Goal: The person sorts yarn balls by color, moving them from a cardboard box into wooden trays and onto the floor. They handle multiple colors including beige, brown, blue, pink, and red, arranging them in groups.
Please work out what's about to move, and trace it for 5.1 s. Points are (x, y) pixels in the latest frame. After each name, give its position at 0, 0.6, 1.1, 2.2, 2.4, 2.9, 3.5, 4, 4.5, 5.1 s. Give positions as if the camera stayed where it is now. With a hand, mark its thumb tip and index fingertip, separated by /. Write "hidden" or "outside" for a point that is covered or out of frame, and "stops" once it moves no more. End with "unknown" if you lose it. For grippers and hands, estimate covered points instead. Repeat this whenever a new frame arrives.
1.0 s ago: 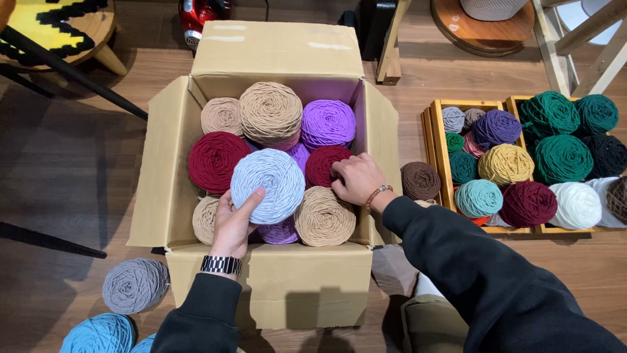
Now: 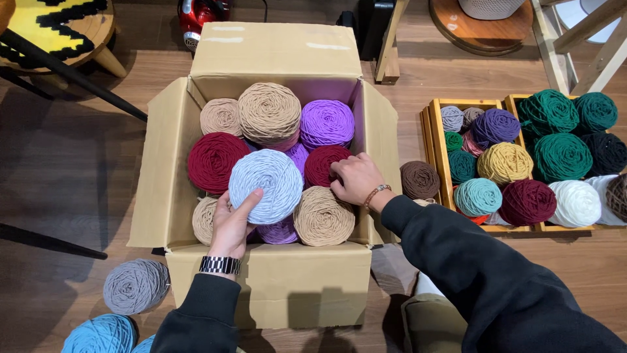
light blue yarn ball: (265, 186) (267, 186) (268, 186) (272, 190) (272, 191) (272, 192) (271, 192) (268, 196) (266, 201) (263, 203)
left hand: (266, 187)/(238, 186) (268, 187)/(239, 186) (268, 186)/(240, 185) (272, 191)/(244, 187) (272, 192)/(245, 188) (272, 192)/(243, 187) (270, 197)/(238, 187) (269, 199)/(239, 188) (269, 203)/(239, 190) (263, 205)/(234, 190)
right hand: (336, 183)/(337, 177) (336, 182)/(337, 176) (336, 182)/(336, 176) (336, 182)/(337, 176) (336, 183)/(337, 176) (337, 183)/(337, 176) (337, 182)/(338, 176) (337, 182)/(339, 176) (333, 182)/(338, 177) (325, 214)/(304, 200)

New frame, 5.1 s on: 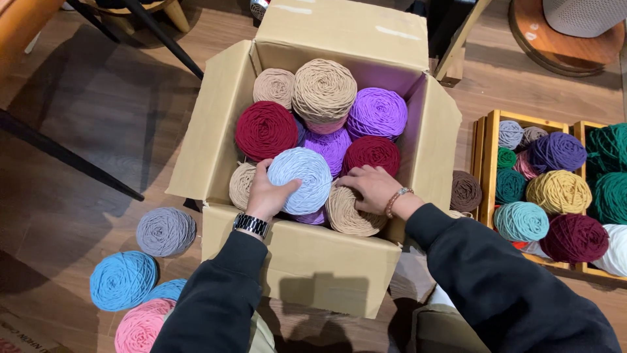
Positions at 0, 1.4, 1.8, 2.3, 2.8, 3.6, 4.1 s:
light blue yarn ball: (300, 180) (304, 199) (306, 199) stops
left hand: (300, 182)/(274, 162) (279, 181)/(263, 174) (271, 187)/(259, 170) (272, 188)/(262, 171) (302, 213)/(296, 204) (298, 219)/(289, 215) (301, 176)/(294, 172)
right hand: (358, 204)/(339, 186) (365, 203)/(341, 184) (312, 200)/(301, 164) (312, 222)/(303, 165) (321, 218)/(321, 167) (335, 87)/(343, 102) (337, 95)/(338, 103)

